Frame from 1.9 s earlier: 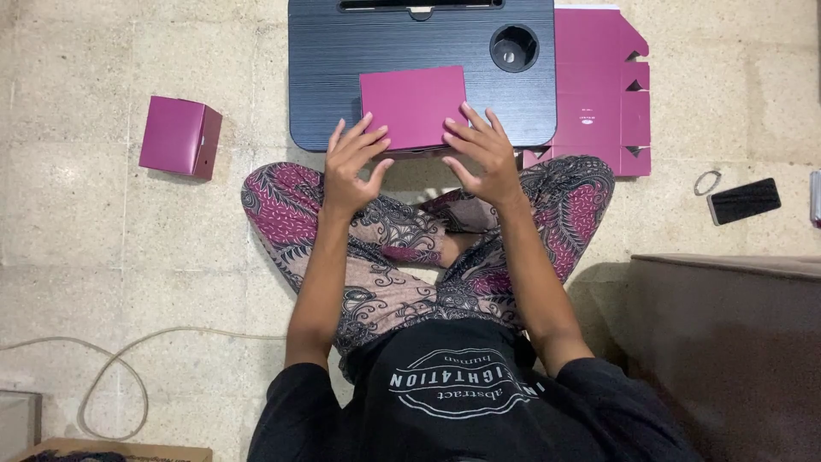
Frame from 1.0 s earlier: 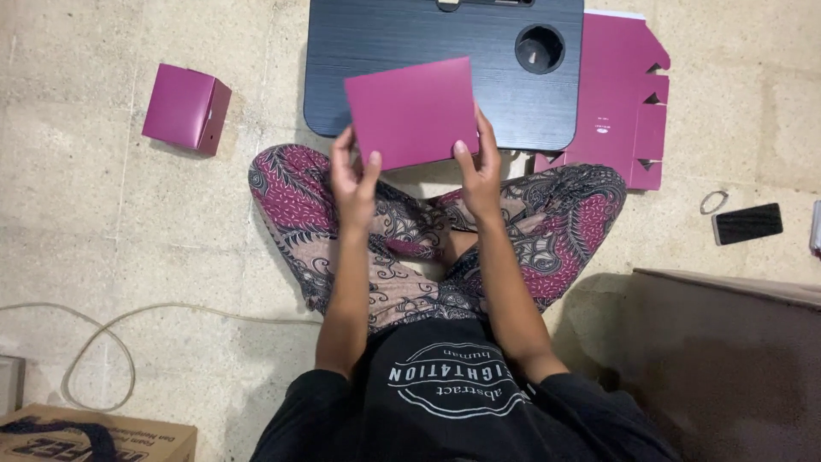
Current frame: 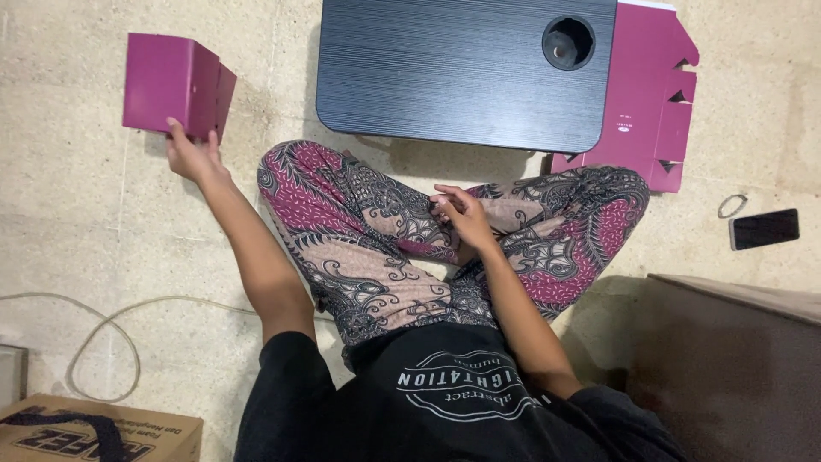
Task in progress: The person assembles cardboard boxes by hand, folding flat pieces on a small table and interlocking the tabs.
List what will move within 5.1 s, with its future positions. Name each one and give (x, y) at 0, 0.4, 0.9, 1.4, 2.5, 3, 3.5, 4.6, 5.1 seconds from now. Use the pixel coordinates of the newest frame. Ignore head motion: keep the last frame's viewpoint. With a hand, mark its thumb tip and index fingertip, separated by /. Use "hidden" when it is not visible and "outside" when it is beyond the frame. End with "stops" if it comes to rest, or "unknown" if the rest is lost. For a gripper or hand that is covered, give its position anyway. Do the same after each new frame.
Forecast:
flat magenta and white box blank: (638, 96) (638, 96) (638, 96) (638, 96) (638, 96) (632, 107) (639, 105) (701, 100) (674, 61)
left hand: (167, 118)/(165, 129) (162, 113)/(154, 126) (169, 122)/(163, 135) (161, 129)/(162, 143) (540, 152)/(556, 169) (580, 161)/(564, 160) (585, 161)/(564, 155) (580, 163)/(556, 191) (531, 211)/(528, 198)
right hand: (441, 201)/(436, 186) (443, 198)/(438, 185) (443, 199)/(438, 186) (460, 207)/(451, 193) (680, 174)/(702, 177) (670, 175)/(691, 181) (672, 173)/(697, 181) (776, 179)/(761, 171) (586, 131)/(598, 115)

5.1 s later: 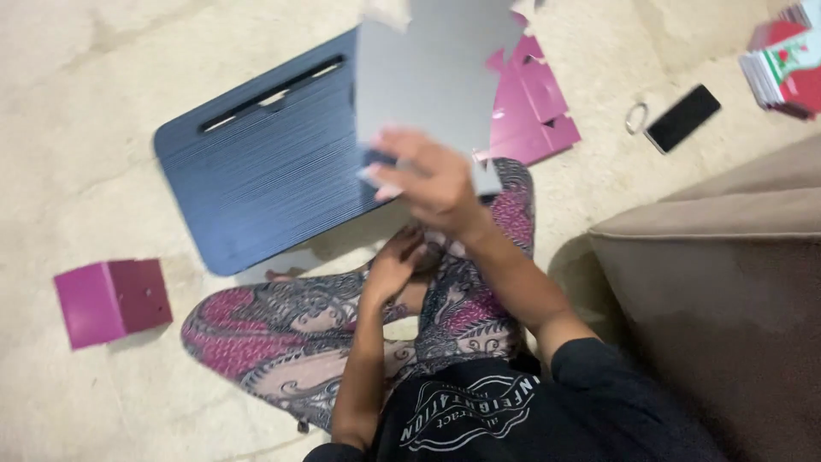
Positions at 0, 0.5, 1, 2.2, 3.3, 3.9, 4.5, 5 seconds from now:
flat magenta and white box blank: (430, 83) (324, 180) (311, 181) (312, 173) (315, 201) (316, 198) (314, 193) (303, 169)
left hand: (425, 248)/(422, 234) (353, 354)/(361, 340) (241, 102)/(212, 73) (251, 91)/(227, 86) (301, 191)/(277, 162) (299, 181)/(271, 148) (240, 210)/(231, 157) (210, 146)/(214, 125)
right hand: (376, 193)/(375, 176) (286, 312)/(264, 267) (281, 216)/(277, 188) (280, 192)/(271, 169) (285, 167)/(277, 138) (294, 172)/(284, 142) (347, 144)/(335, 126) (300, 228)/(293, 182)

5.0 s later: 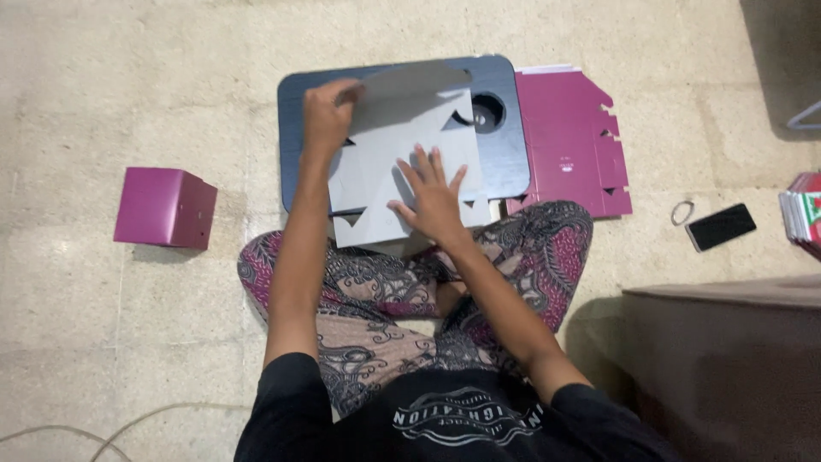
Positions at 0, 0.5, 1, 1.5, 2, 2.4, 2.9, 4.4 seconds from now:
flat magenta and white box blank: (404, 151) (408, 165) (404, 174) (402, 184) (402, 184) (404, 182) (404, 181) (405, 133)
left hand: (350, 101)/(364, 85) (375, 119)/(381, 119) (366, 203)/(383, 202) (362, 221)/(390, 212) (395, 185)/(399, 161) (405, 169)/(392, 141) (388, 170)/(386, 138) (345, 120)/(320, 102)
right hand: (392, 197)/(401, 157) (385, 183)/(392, 145) (392, 215)/(397, 192) (385, 197)/(390, 174) (393, 180)/(392, 142) (397, 178)/(393, 144) (405, 174)/(398, 139) (455, 103)/(487, 85)

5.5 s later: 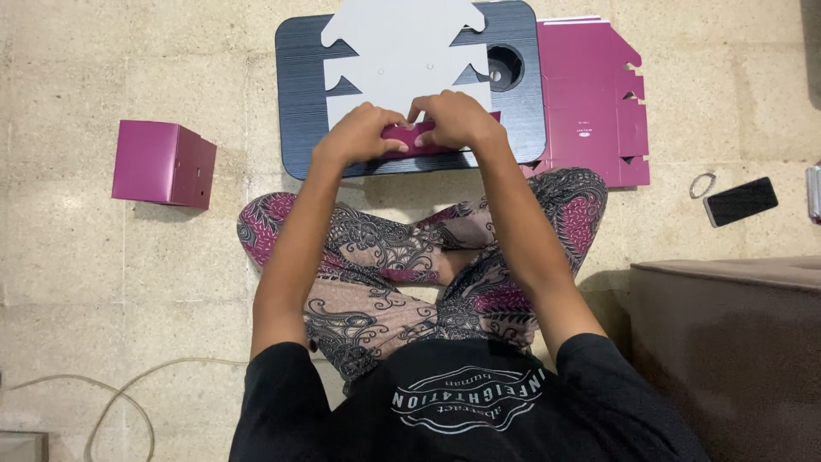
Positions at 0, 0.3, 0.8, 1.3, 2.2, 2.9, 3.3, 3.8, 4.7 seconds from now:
flat magenta and white box blank: (407, 77) (406, 73) (410, 70) (411, 71) (403, 107) (421, 136) (399, 163) (382, 134) (385, 136)
left hand: (405, 152)/(407, 137) (406, 137)/(405, 112) (420, 181)/(417, 142) (425, 190)/(415, 143) (409, 218)/(409, 209) (376, 152)/(369, 131) (389, 140)/(365, 97) (428, 118)/(419, 68) (426, 114)/(409, 65)
right hand: (419, 142)/(413, 124) (420, 136)/(415, 109) (424, 139)/(417, 114) (421, 184)/(417, 145) (470, 169)/(477, 166) (522, 112)/(525, 96) (473, 97)/(481, 94) (472, 85)/(485, 76) (476, 73)/(471, 55)

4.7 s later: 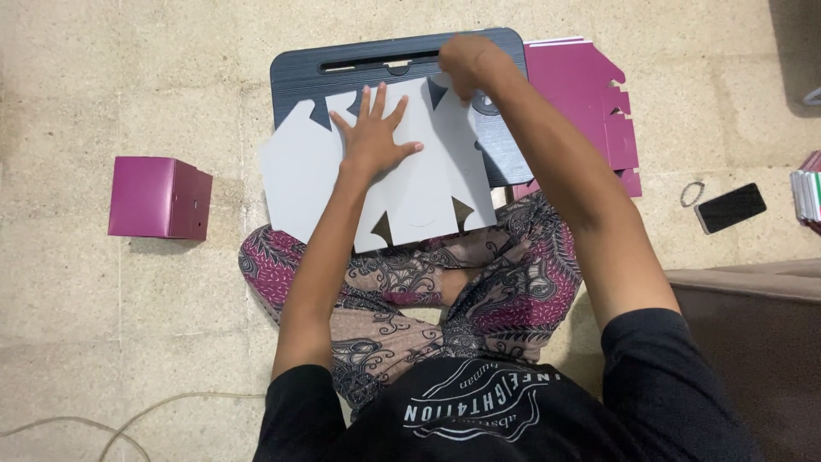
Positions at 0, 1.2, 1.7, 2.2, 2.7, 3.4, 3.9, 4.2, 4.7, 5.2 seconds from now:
flat magenta and white box blank: (382, 164) (371, 159) (364, 164) (364, 167) (377, 165) (371, 160) (369, 163) (369, 163) (383, 154) (387, 144)
left hand: (422, 143)/(404, 96) (423, 119)/(427, 101) (432, 122)/(436, 116) (416, 140)/(432, 111) (404, 123)/(389, 67) (379, 103)/(391, 92) (391, 143)/(401, 120) (393, 151)/(400, 125) (361, 128)/(369, 90) (361, 104)/(353, 72)
right hand: (469, 100)/(462, 83) (449, 88)/(433, 88) (451, 136)/(444, 115) (428, 164)/(443, 118) (392, 194)/(393, 169) (376, 174)/(390, 128) (397, 162)/(407, 142) (396, 159)/(401, 120) (409, 148)/(412, 97) (373, 168)/(368, 156)

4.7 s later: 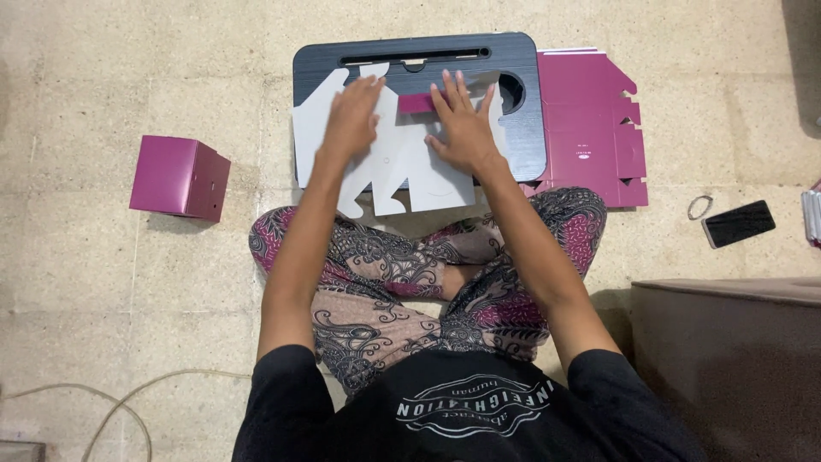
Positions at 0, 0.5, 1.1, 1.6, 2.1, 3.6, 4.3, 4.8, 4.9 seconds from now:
flat magenta and white box blank: (395, 141) (400, 134) (400, 141) (401, 145) (408, 133) (423, 130) stops
left hand: (376, 116)/(386, 79) (378, 94)/(372, 64) (372, 107)/(383, 97) (371, 138)/(386, 107) (353, 111)/(335, 76) (335, 105)/(340, 97) (345, 147)/(343, 116) (351, 150)/(348, 107) (363, 174)/(350, 120)
right hand: (421, 137)/(426, 88) (385, 155)/(381, 143) (388, 145)/(389, 109) (378, 136)/(374, 101) (385, 131)/(381, 96) (363, 130)/(366, 106) (346, 144)/(345, 107) (351, 130)/(353, 96) (354, 123)/(357, 90)

